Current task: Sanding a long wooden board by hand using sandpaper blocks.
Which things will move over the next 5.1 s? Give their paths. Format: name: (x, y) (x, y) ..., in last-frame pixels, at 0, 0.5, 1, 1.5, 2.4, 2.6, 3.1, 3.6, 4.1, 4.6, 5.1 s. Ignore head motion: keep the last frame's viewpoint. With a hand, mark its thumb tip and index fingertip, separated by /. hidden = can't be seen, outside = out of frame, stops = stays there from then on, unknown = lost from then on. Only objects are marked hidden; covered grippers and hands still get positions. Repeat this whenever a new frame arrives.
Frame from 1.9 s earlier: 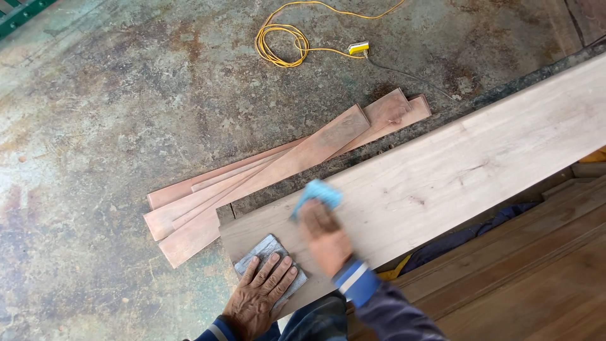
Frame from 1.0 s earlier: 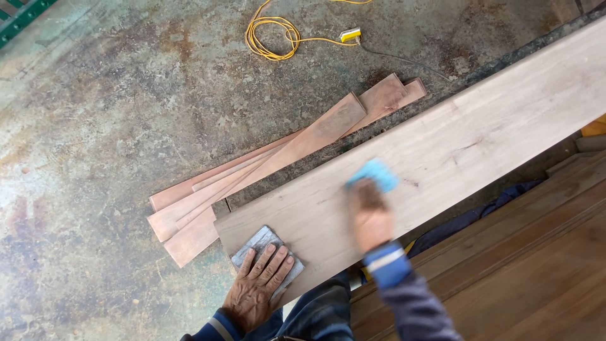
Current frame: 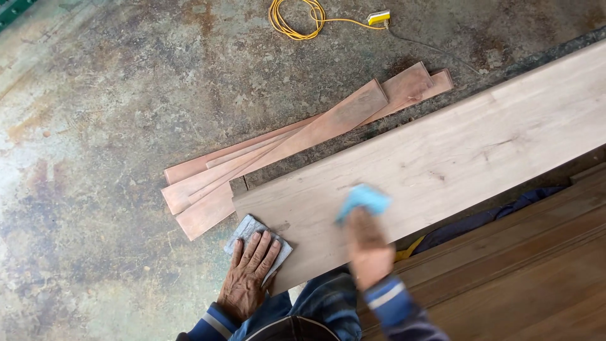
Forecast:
blue sandpaper: (364, 203) (362, 220) (335, 227) (331, 238) (317, 230) (456, 190) (481, 186) (542, 158) (526, 149) (512, 164) (548, 147)
grey folded sandpaper: (258, 244) (255, 244) (252, 245) (262, 247) (256, 248) (290, 225) (319, 207) (317, 214) stops
long pale wooden board: (445, 163) (445, 163) (445, 163) (445, 163) (445, 163) (454, 162) (450, 163) (465, 156) (455, 155) stops
left hand: (275, 275)/(279, 241) (272, 273)/(274, 241) (271, 269)/(270, 238) (267, 268)/(265, 237) (274, 267)/(272, 237) (317, 252)/(318, 221) (337, 238)/(345, 209) (329, 245)/(344, 217) stops
right hand: (352, 227)/(353, 217) (354, 245)/(355, 230) (337, 238)/(337, 226) (332, 249)/(329, 243) (320, 245)/(318, 241) (441, 205)/(439, 202) (456, 200)/(448, 196) (514, 172)/(506, 171) (510, 167)/(501, 163) (470, 202)/(469, 191) (542, 162)/(537, 165)

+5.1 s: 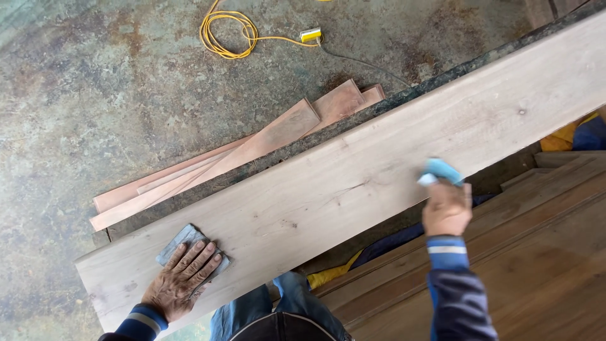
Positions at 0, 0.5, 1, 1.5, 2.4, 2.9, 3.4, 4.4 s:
blue sandpaper: (440, 173) (386, 182) (382, 172) (336, 204) hidden hidden hidden (403, 125)
grey folded sandpaper: (192, 252) (193, 254) (193, 255) (193, 253) (246, 209) (259, 205) (253, 231) (222, 260)
left hand: (208, 285)/(220, 255) (209, 286)/(221, 256) (208, 286)/(223, 254) (207, 286)/(223, 253) (255, 238)/(276, 219) (278, 240)/(288, 214) (263, 258)/(276, 230) (236, 289)/(248, 256)
right hand: (435, 189)/(432, 192) (381, 188)/(393, 188) (372, 185)/(373, 173) (335, 211)/(336, 197) unknown

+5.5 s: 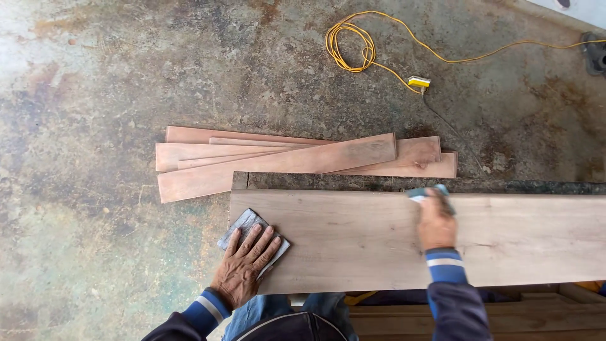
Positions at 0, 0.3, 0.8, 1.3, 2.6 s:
blue sandpaper: (431, 197) (309, 215) (295, 217) (314, 244) (440, 251)
grey folded sandpaper: (254, 240) (253, 236) (248, 231) (251, 230) (369, 234)
left hand: (262, 271)/(279, 238) (265, 265)/(278, 234) (265, 257)/(267, 229) (264, 255)/(264, 227) (359, 263)/(382, 247)
right hand: (412, 201)/(412, 193) (307, 222)/(307, 220) (297, 233)/(295, 232) (325, 255)/(326, 249) (433, 265)/(440, 262)

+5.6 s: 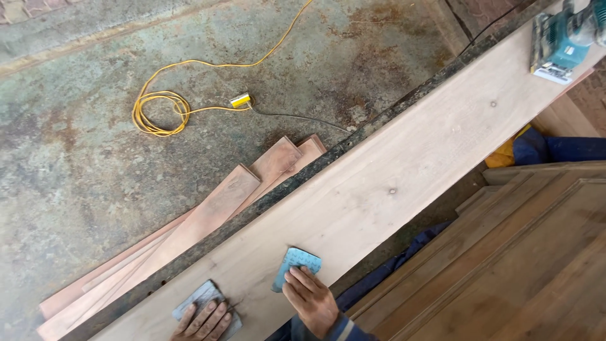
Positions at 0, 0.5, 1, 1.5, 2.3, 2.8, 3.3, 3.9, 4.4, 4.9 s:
blue sandpaper: (297, 266) (259, 270) (245, 254) (447, 154) (326, 253) (334, 253) (338, 249) (341, 225) (290, 256) (246, 280)
grey folded sandpaper: hidden (207, 306) (204, 310) (387, 201) (210, 309) (208, 307) (208, 306) (211, 306) outside outside
right hand: (303, 282)/(300, 266) (258, 291)/(259, 274) (256, 268)/(249, 264) (438, 161)/(437, 161) (330, 269)/(328, 259) (338, 264)/(338, 259) (346, 256)/(346, 253) (340, 241)/(336, 241) (291, 272)/(287, 275) (250, 298)/(249, 301)

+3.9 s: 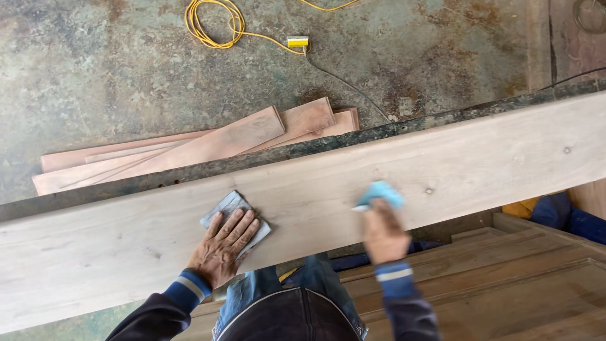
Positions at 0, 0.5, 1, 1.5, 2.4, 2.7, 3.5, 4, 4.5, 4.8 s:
blue sandpaper: (380, 197) (324, 206) (275, 211) (281, 209) (342, 168) (334, 161) (344, 155) (346, 177) (258, 207) (208, 236)
grey folded sandpaper: (235, 221) (171, 233) (162, 233) (160, 233) (168, 232) (164, 232) (166, 238) (83, 259) (108, 241) (113, 236)
left hand: (251, 251)/(258, 220) (193, 265)/(202, 235) (178, 260)/(185, 231) (176, 261)/(183, 233) (182, 262)/(189, 232) (180, 262)/(186, 231) (182, 266)/(187, 233) (115, 274)/(113, 254) (126, 250)/(129, 242) (130, 247)/(132, 237)
right hand: (373, 212)/(369, 210) (319, 221)/(315, 222) (272, 228)/(271, 231) (278, 225)/(279, 223) (320, 171)/(324, 162) (319, 172)/(319, 166) (333, 161)/(333, 151) (329, 184)/(334, 174) (247, 224)/(249, 215) (209, 246)/(211, 242)

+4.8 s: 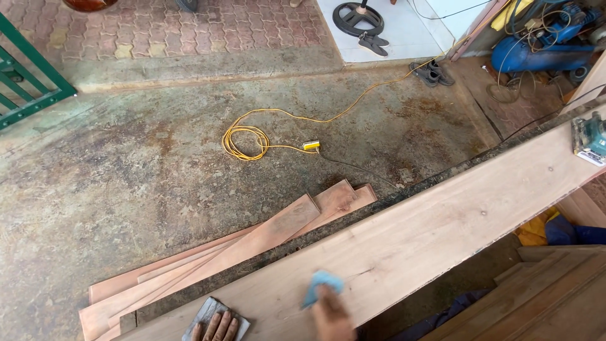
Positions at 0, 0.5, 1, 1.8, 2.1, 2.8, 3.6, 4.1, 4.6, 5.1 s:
blue sandpaper: (322, 287) (404, 234) (493, 197) (449, 208) (483, 165) (439, 206) (480, 189) (483, 187) (492, 200) (497, 196)
grey folded sandpaper: (216, 322) (225, 310) (367, 226) (371, 235) (370, 232) (377, 234) (380, 236) (380, 236) (378, 237) (386, 230)
left hand: (232, 331)/(234, 319) (241, 308)/(245, 298) (380, 255)/(383, 230) (381, 262)/(388, 235) (382, 261)/(388, 234) (389, 261)/(394, 235) (394, 258)/(396, 236) (395, 258)/(396, 237) (393, 258)/(393, 237) (404, 256)/(403, 231)
right hand: (327, 296)/(325, 293) (385, 248)/(386, 240) (476, 205)/(472, 206) (449, 215)/(449, 213) (469, 169)/(467, 169) (445, 206)/(444, 206) (475, 196)/(477, 195) (468, 195)/(471, 199) (477, 211)/(476, 217) (488, 206)/(487, 207)

